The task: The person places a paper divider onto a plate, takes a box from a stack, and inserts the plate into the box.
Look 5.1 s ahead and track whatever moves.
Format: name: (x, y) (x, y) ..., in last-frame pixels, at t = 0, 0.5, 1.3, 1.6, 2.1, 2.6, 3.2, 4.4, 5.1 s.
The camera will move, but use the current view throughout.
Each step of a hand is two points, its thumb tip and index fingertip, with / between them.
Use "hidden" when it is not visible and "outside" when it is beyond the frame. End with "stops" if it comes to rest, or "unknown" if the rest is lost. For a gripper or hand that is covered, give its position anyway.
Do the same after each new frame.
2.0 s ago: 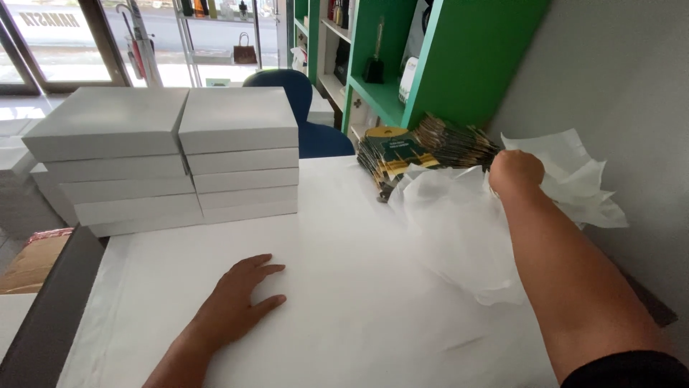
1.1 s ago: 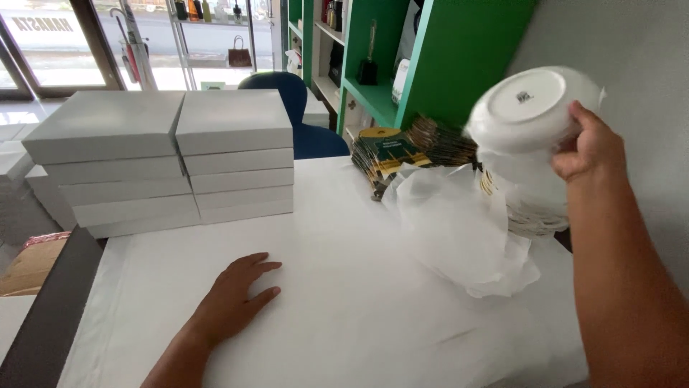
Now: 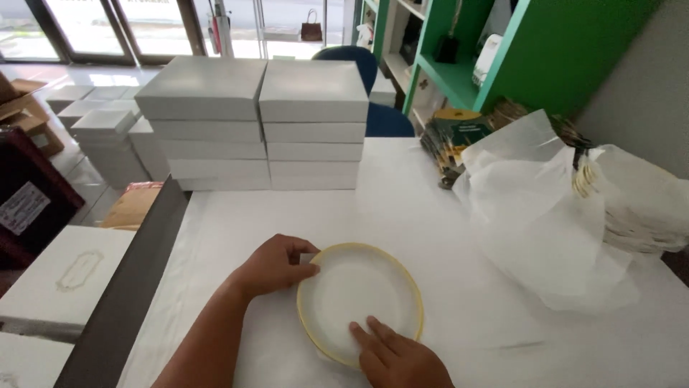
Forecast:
white plate with gold rim: (360, 304) (353, 308) (363, 304) (372, 267) (406, 207) stops
white plate with gold rim: hidden hidden (348, 306) (354, 321) (357, 310) stops
thin white paper divider: hidden hidden hidden (357, 326) (362, 314) (363, 312) (357, 298) (344, 303) (356, 308)
left hand: (314, 269)/(324, 266) (309, 275)/(319, 267) (315, 251)/(321, 268) (296, 230)/(315, 261) (313, 278)/(291, 284) (294, 280)/(293, 288) (292, 260)/(295, 264) (304, 261)/(306, 221) (293, 270)/(305, 238)
right hand: (364, 352)/(375, 365) (389, 274)/(413, 259) (403, 252)/(404, 270) (412, 235)/(408, 254) (449, 217)/(446, 233) (452, 220)/(450, 236) (394, 251)/(401, 254) (383, 320)/(396, 312) (395, 240)/(398, 244)

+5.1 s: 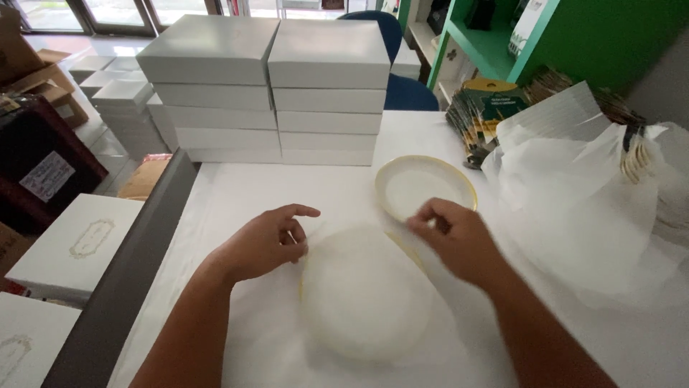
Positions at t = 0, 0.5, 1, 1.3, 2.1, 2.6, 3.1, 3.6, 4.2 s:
white plate with gold rim: (425, 190) (425, 190) (425, 190) (434, 183) (368, 281) (369, 291) (380, 284) (387, 269) (386, 271)
white box with gold emblem: (21, 351) (21, 351) (21, 351) (21, 351) (21, 351) (21, 351) (21, 351) (7, 362) (4, 330)
left hand: (300, 249)/(314, 217) (312, 251)/(330, 196) (295, 258)/(312, 220) (305, 245)/(313, 241) (312, 244)/(311, 250) (316, 238)/(316, 242) (318, 233)/(295, 254) outside/(4, 387) outside
right hand: (412, 223)/(416, 227) (393, 255)/(396, 239) (455, 198)/(476, 232) (477, 200)/(476, 198) (413, 242)/(401, 228) (406, 263)/(409, 237) (418, 221)/(433, 249) (410, 222)/(411, 243) (410, 222)/(411, 239)

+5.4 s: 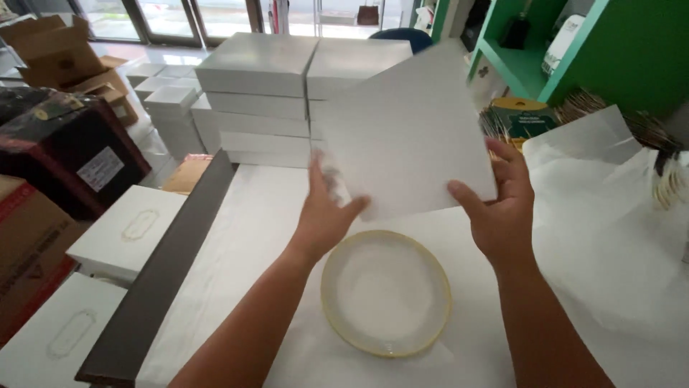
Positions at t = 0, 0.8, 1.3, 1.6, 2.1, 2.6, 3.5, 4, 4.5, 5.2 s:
white box with gold emblem: (407, 138) (395, 211) (392, 216) (389, 217) (393, 204) (400, 214) (386, 196) (387, 198) (404, 191) (398, 180)
left hand: (370, 202)/(316, 154) (382, 230)/(340, 180) (394, 246)/(359, 186) (390, 241)/(354, 188) (349, 199)/(348, 191) (348, 187)/(357, 197) (323, 170)/(334, 191) (322, 167)/(336, 184) (308, 171)/(321, 172) (342, 215)/(360, 175)
right hand: (452, 184)/(487, 144) (418, 229)/(421, 205) (412, 245)/(405, 215) (418, 245)/(406, 220) (432, 225)/(437, 188) (450, 201)/(454, 212) (473, 185)/(471, 175) (430, 205)/(435, 193) (473, 194)/(481, 184) (451, 237)/(468, 252)

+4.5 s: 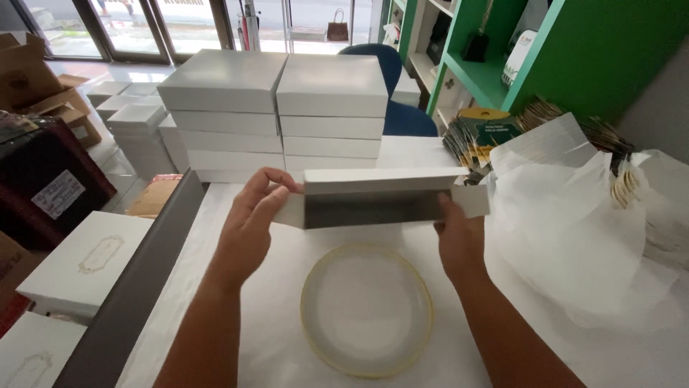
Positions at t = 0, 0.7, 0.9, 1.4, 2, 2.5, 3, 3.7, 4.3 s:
white plate with gold rim: (367, 310) (367, 310) (366, 311) (377, 294) (478, 330) (481, 303) hidden hidden (372, 174)
white box with gold emblem: (377, 200) (369, 191) (376, 195) (374, 187) (397, 217) (427, 226) (466, 252) (432, 238) (377, 212)
left hand: (276, 186)/(290, 186) (313, 230)/(329, 188) (330, 229)/(344, 194) (318, 225)/(339, 190) (361, 267)/(383, 252) (396, 310)/(419, 302) (445, 367)/(456, 363) (370, 266)/(358, 253) (334, 225)/(317, 193)
right hand: (444, 201)/(451, 191) (425, 244)/(442, 258) (407, 344)/(413, 307) (401, 335)/(427, 341) (545, 346)/(534, 333) (534, 311)/(530, 326) (512, 299)/(498, 308) (534, 252)/(489, 259) (411, 213)/(422, 204)

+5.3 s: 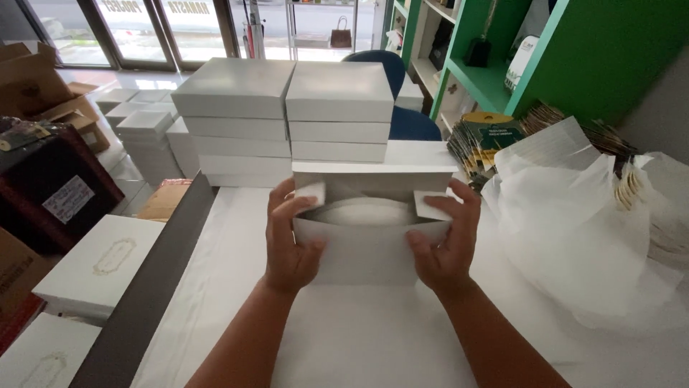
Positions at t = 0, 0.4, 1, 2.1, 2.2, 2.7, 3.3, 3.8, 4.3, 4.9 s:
white box with gold emblem: (369, 235) (370, 237) (372, 237) (370, 240) (373, 244) (369, 330) (386, 223) (259, 45) (230, 62) (229, 63)
left hand: (317, 245)/(310, 203) (305, 217)/(287, 192) (305, 214)/(314, 210) (354, 234)/(339, 220) (351, 244)/(338, 233) outside (205, 231)/(203, 255) (274, 242)/(271, 246) stops
right hand: (414, 233)/(430, 205) (428, 225)/(446, 197) (450, 220)/(445, 206) (434, 222)/(441, 217) (465, 242)/(466, 228) (435, 365)/(426, 341) (439, 310)/(468, 256) (300, 38)/(325, 47) (258, 51)/(278, 57) (253, 90)/(266, 55)

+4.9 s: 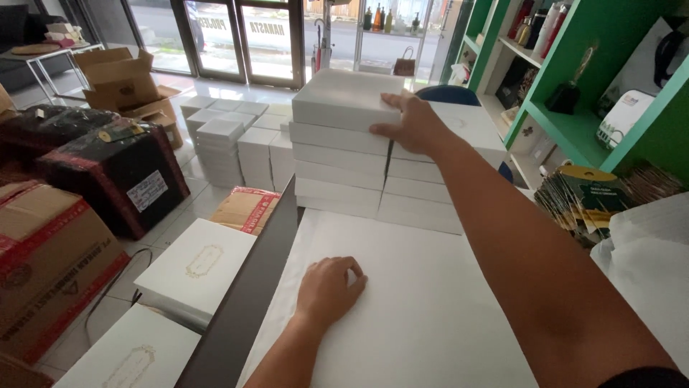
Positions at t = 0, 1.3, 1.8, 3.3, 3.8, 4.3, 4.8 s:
right hand: (370, 129)/(383, 96) outside outside outside outside outside outside

